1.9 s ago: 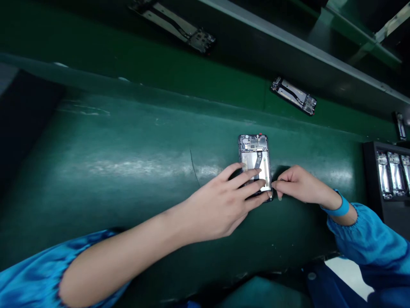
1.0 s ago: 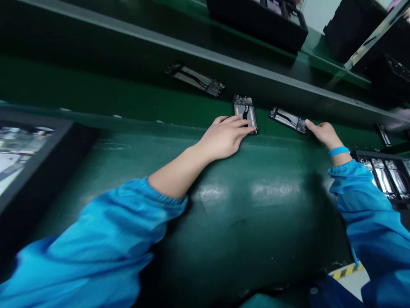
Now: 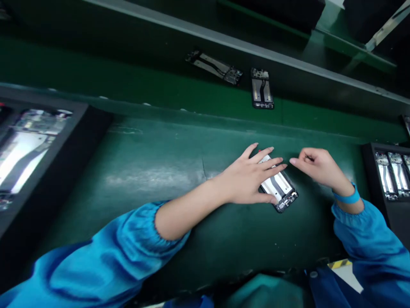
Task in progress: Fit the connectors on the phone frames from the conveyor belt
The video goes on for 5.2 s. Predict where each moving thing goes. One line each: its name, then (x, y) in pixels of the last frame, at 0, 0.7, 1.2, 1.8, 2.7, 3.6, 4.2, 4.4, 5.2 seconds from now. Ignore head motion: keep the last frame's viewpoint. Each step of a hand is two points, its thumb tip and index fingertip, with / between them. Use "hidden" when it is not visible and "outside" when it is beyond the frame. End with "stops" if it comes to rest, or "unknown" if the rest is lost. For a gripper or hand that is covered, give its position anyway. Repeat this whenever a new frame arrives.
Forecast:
open black phone frame with silver plate: (276, 184) (254, 199) (248, 193) (246, 192) (248, 197) (246, 198) (247, 198) (246, 195) (245, 195)
thin dark pick tool: hidden hidden hidden hidden hidden hidden hidden (299, 174) (288, 183)
left hand: (278, 202)/(288, 168) (269, 174)/(268, 175) (266, 185)/(262, 189) (268, 187)/(264, 192) (264, 182)/(264, 187) (266, 182)/(266, 186) (267, 180)/(267, 174) (265, 203)/(268, 189) (266, 207)/(274, 186)
right hand: (290, 161)/(303, 167) (276, 197)/(290, 197) (273, 202)/(290, 212) (274, 191)/(278, 201) (274, 185)/(278, 196) (274, 186)/(280, 196) (277, 182)/(282, 193) (299, 170)/(289, 173) (277, 182)/(281, 191)

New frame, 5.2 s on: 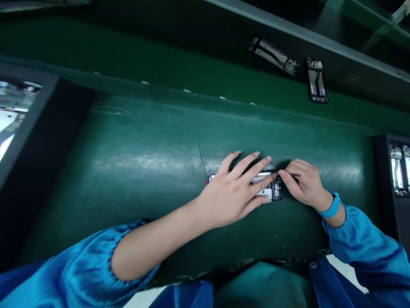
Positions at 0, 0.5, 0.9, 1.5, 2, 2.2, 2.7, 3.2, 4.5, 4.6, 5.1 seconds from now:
open black phone frame with silver plate: (246, 187) (245, 188) (244, 188) (258, 172) (260, 171) (260, 171) (259, 171) (259, 171) (259, 70) (270, 74) (270, 74)
open black phone frame with silver plate: (274, 56) (274, 56) (274, 56) (274, 56) (274, 56) (274, 56) (274, 56) (274, 56) (334, 66) (337, 67) (304, 194)
thin dark pick tool: (291, 175) (291, 177) (291, 163) (325, 178) hidden hidden hidden hidden hidden hidden hidden
left hand: (268, 198)/(277, 177) (268, 199)/(275, 177) (271, 199)/(272, 177) (259, 213)/(272, 199) (255, 212)/(272, 198) (256, 212)/(273, 199) (255, 212)/(272, 200) (255, 210)/(271, 200) (250, 101)/(255, 86) (247, 108)/(253, 91) (276, 182)/(293, 171)
right hand: (280, 173)/(283, 183) (281, 175)/(284, 184) (284, 160)/(290, 177) (314, 182)/(302, 187) (276, 150)/(280, 162) (274, 155)/(281, 164) (272, 156)/(281, 165) (276, 188)/(283, 198) unknown

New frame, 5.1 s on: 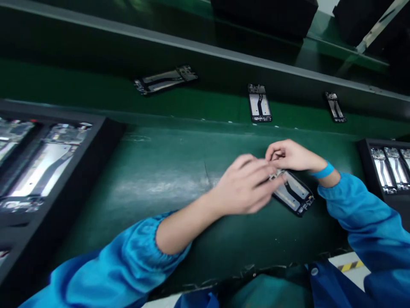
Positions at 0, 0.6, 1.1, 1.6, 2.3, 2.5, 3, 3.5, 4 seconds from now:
open black phone frame with silver plate: (291, 191) (270, 177) (244, 186) (247, 184) (243, 182) stops
left hand: (271, 187)/(284, 175) (285, 202)/(297, 166) (275, 181)/(276, 166) (269, 178)/(266, 182) (271, 179)/(268, 183) (271, 179)/(267, 184) (269, 178)/(265, 184) (267, 174)/(269, 177) (271, 193)/(274, 179)
right hand: (266, 166)/(267, 163) (292, 151)/(289, 151) (276, 193)/(287, 190) (278, 189)/(287, 193) (274, 184)/(283, 196) (273, 182)/(283, 195) (276, 179)/(282, 190) (277, 180)/(283, 190) (289, 171)/(282, 174)

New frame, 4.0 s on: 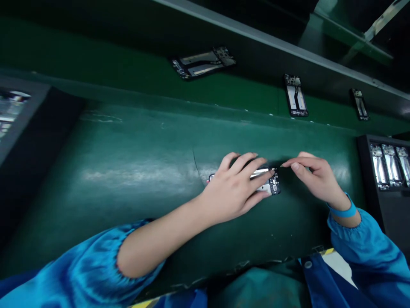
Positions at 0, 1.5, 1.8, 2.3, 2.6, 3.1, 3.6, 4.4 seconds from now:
open black phone frame with silver plate: (245, 183) (243, 177) (248, 168) (255, 164) stops
thin dark pick tool: hidden (289, 173) (298, 200) hidden hidden hidden hidden hidden
left hand: (269, 189)/(272, 173) (264, 194)/(271, 174) (259, 204)/(269, 191) (251, 203)/(268, 192) stops
right hand: (290, 166)/(282, 170) (282, 169)/(289, 183) (290, 195)/(294, 210) (277, 150)/(282, 165) (269, 151)/(273, 162) (269, 167)/(276, 178) (272, 186)/(277, 200) (271, 181)/(278, 194)

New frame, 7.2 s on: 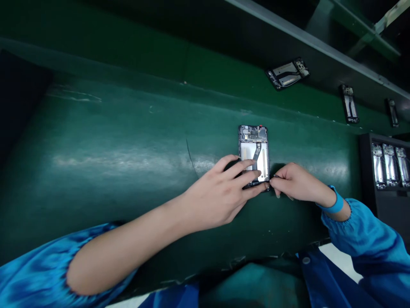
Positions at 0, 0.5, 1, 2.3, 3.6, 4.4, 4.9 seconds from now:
open black phone frame with silver plate: (254, 158) (252, 135) (304, 83) stops
open black phone frame with silver plate: (288, 74) (288, 74) (302, 78) (243, 181) (238, 180) stops
left hand: (248, 196)/(266, 186) (244, 164)/(260, 157) (293, 95)/(287, 61) (263, 170)/(259, 175) (264, 174)/(260, 180) (267, 165)/(264, 168) (261, 193)/(266, 176)
right hand: (273, 183)/(277, 198) (275, 173)/(281, 189) (285, 164)/(286, 181) (268, 187)/(282, 187) (273, 173)/(277, 185) (271, 174)/(280, 187) (285, 176)/(279, 174)

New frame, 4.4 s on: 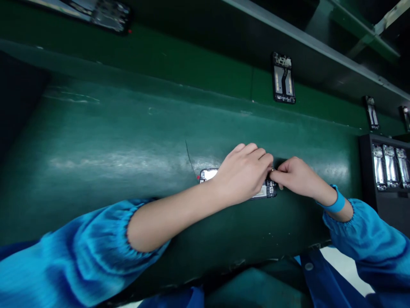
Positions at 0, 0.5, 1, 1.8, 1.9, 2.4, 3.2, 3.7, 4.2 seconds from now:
open black phone frame with silver plate: (238, 183) (238, 185) (237, 185) (239, 185) (239, 185) (242, 181) (254, 168) stops
thin dark pick tool: hidden (288, 181) (282, 170) (286, 162) (287, 168) (293, 211) hidden hidden hidden
left hand: (267, 167)/(264, 170) (261, 195)/(266, 177) (262, 195)/(269, 174) (262, 194)/(266, 175) (263, 196)/(265, 174) (260, 221)/(266, 201) (252, 208)/(268, 198) stops
right hand: (271, 176)/(280, 188) (285, 177)/(279, 176) (274, 170)/(273, 176) (280, 161)/(282, 176) (280, 166)/(284, 182) (285, 207)/(288, 223) (272, 154)/(278, 166) (268, 154)/(274, 165) (268, 165)/(276, 176)

